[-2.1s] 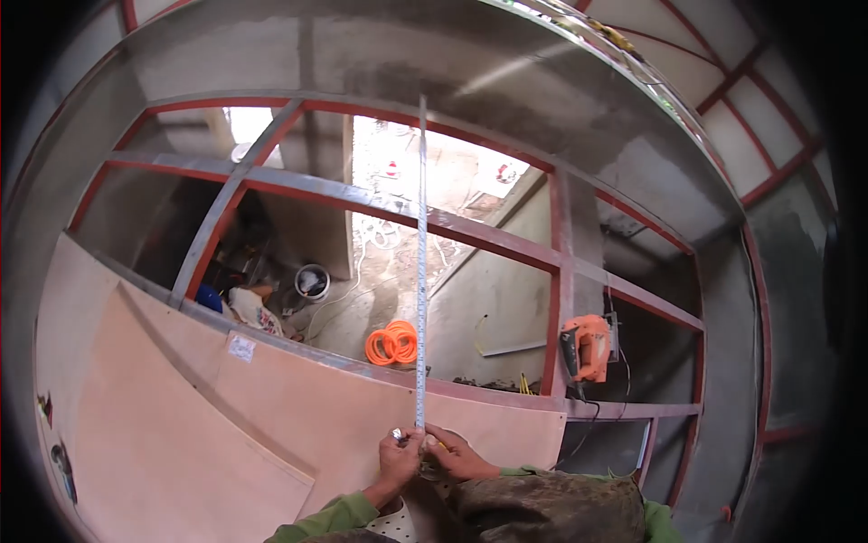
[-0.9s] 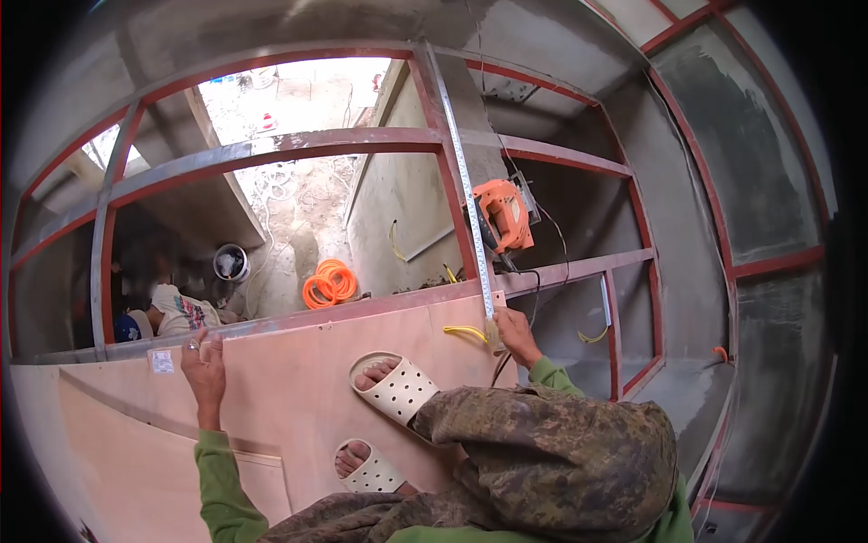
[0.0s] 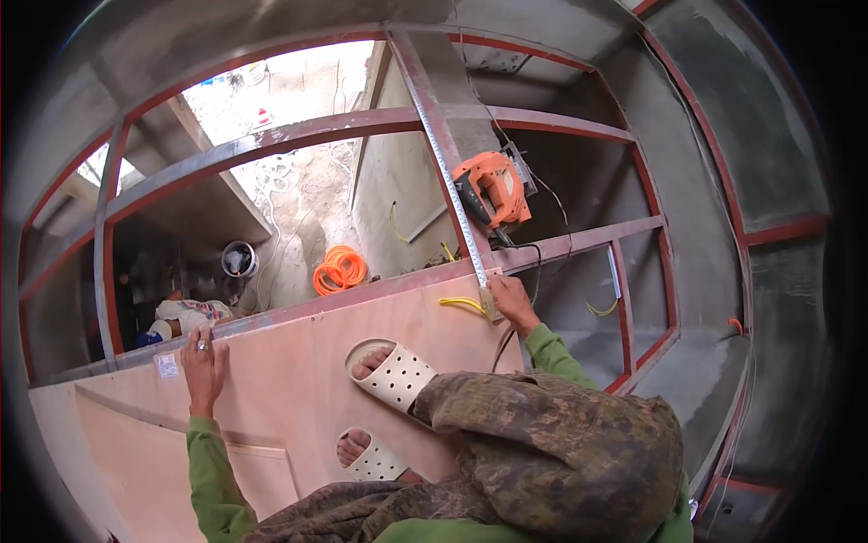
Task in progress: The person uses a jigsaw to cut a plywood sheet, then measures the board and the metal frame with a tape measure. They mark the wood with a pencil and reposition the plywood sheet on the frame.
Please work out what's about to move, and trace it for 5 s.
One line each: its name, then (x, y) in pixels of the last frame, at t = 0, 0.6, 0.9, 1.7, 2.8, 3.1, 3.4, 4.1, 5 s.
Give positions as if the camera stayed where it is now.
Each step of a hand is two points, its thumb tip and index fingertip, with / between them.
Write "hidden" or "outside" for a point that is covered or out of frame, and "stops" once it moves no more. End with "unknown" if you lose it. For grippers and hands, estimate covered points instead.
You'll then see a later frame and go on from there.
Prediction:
tape measure with yellow strap: (491, 301) (480, 306) (477, 306) (507, 310) (504, 281) (505, 282) (503, 282) (513, 311) (509, 314)
left hand: (223, 349)/(205, 328) (310, 276)/(302, 241) (473, 192)/(460, 184) (491, 179)/(464, 186) (491, 180)/(473, 190) (485, 183)/(470, 193) (480, 186)/(469, 193) (480, 185)/(467, 191) (477, 184)/(461, 188)
right hand: (491, 280)/(487, 293) (484, 285)/(477, 295) (475, 285)/(468, 278) (501, 300)/(494, 292) (503, 267)/(498, 267) (504, 268)/(498, 267) (501, 270)/(495, 270) (507, 303)/(512, 297) (505, 298)/(504, 299)

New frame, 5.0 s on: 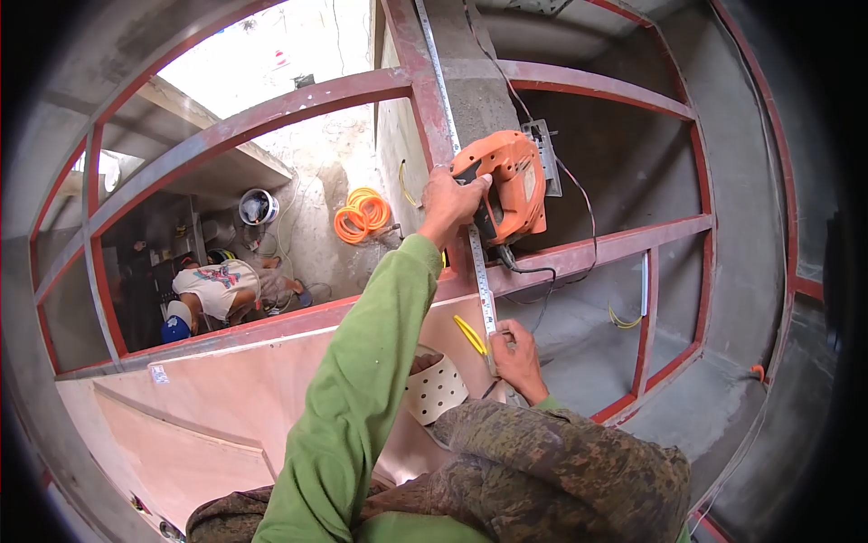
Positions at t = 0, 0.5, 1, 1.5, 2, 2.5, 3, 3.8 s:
tape measure with yellow strap: (495, 353) (497, 350) (498, 350) (497, 352) (507, 341) (507, 345) (507, 343) (467, 358)
right hand: (494, 335)/(495, 331) (497, 334)/(497, 331) (496, 334)/(500, 330) (494, 337)/(498, 335) (505, 333)/(510, 327) (505, 336)/(509, 329) (505, 334)/(509, 328) (458, 358)/(465, 343)

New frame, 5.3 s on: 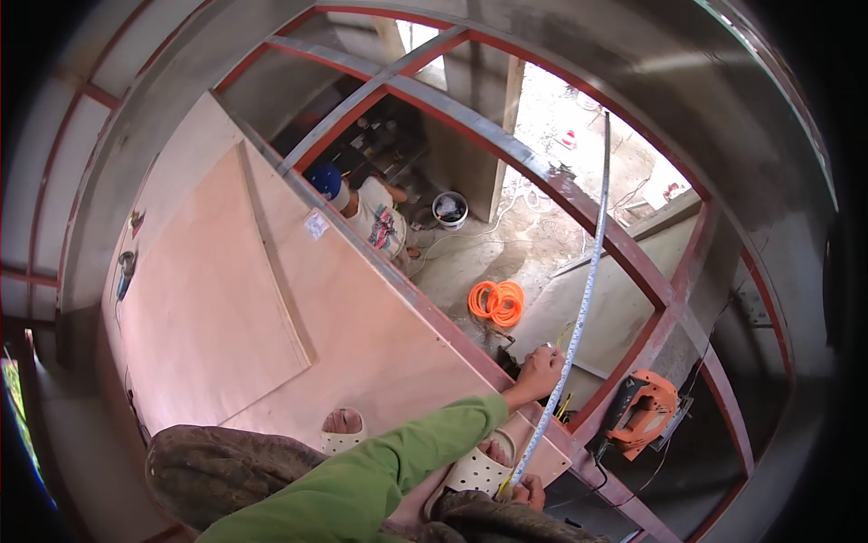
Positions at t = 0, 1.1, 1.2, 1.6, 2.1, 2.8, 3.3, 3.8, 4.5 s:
tape measure with yellow strap: (510, 491) (602, 496) (605, 493) (622, 479) (626, 488) (608, 492) (607, 490) stops
left hand: (563, 354)/(557, 360) (402, 276)/(410, 299) (400, 277)/(409, 301) (408, 288)/(409, 308) (415, 290)/(408, 307) (414, 295)/(409, 310) stops
right hand: (519, 488)/(518, 482) (610, 498)/(617, 491) (611, 493)/(618, 482) (617, 487)/(633, 464) (616, 494)/(622, 485) (596, 495)/(602, 488) stops

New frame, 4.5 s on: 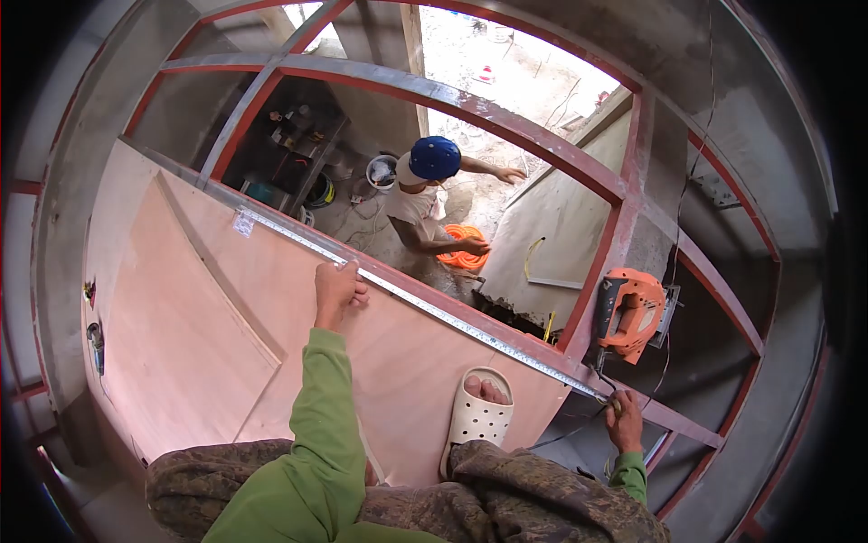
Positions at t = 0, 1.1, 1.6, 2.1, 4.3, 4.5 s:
tape measure with yellow strap: (613, 403) (612, 403) (611, 404) (611, 404) hidden (543, 410)
left hand: (355, 261)/(356, 278) (355, 260)/(356, 277) (355, 260)/(355, 276) (354, 260)/(355, 278) (313, 88)/(299, 57) (268, 186)/(269, 148)
right hand: (611, 408)/(614, 400) (610, 408)/(613, 399) (609, 407)/(612, 399) (609, 407)/(612, 399) (519, 330)/(528, 325) (528, 408)/(540, 403)

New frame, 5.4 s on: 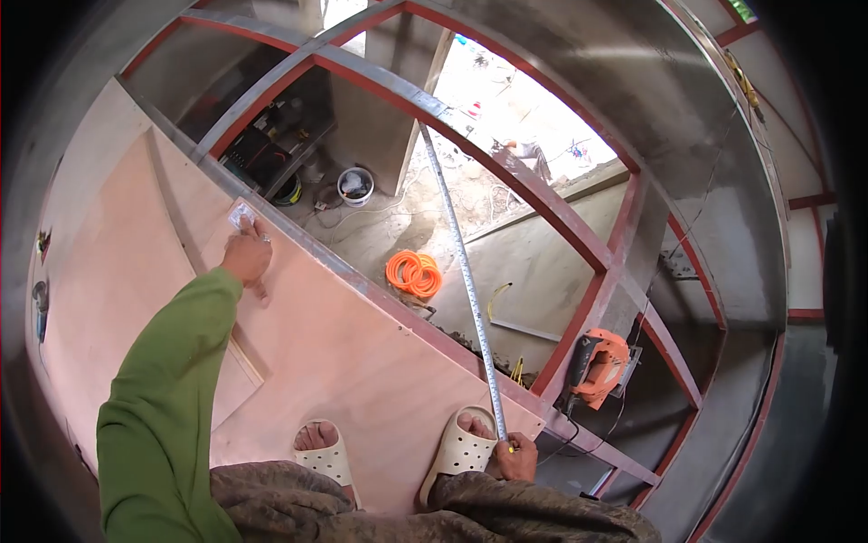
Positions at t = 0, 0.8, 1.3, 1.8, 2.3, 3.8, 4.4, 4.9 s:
tape measure with yellow strap: (507, 449) (507, 446) (507, 445) (508, 445) (534, 450) (315, 344) (226, 261) (226, 257)
left hand: (254, 294)/(254, 228) (253, 300)/(255, 229) (253, 302)/(255, 225) (255, 298)/(255, 224) (264, 279)/(245, 225) (327, 309)/(328, 319) (230, 237)/(231, 243) (229, 234)/(229, 238)
right hand: (501, 444)/(506, 439) (502, 442)/(505, 439) (503, 442)/(507, 438) (502, 443)/(506, 438) (533, 455)/(535, 444) (422, 413)/(427, 384) (441, 433)/(457, 414) (441, 434)/(455, 417)

